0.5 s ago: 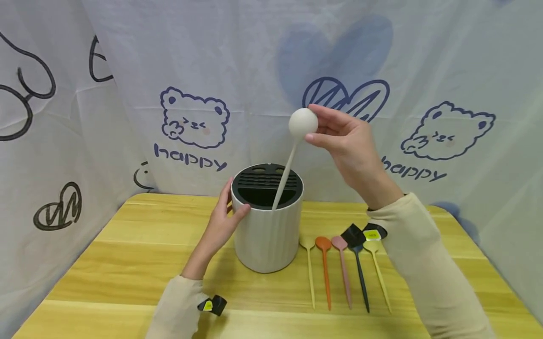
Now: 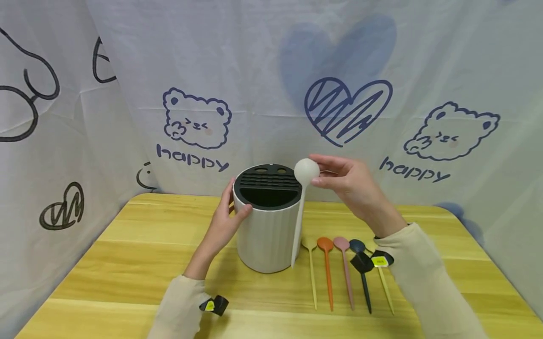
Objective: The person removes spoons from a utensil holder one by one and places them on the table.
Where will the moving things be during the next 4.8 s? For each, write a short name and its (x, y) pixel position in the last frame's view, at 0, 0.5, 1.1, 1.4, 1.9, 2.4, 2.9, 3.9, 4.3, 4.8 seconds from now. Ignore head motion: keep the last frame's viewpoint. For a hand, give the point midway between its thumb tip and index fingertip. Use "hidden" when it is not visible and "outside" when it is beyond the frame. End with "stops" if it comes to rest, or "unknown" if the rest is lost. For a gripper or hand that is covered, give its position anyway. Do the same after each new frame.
white plastic spoon: (301, 210) (314, 235) (326, 252) (338, 256) (358, 262) (377, 265) (384, 269) (400, 277) stops
right hand: (306, 170) (312, 192) (318, 209) (329, 214) (347, 220) (363, 227) (370, 231) (383, 243) stops

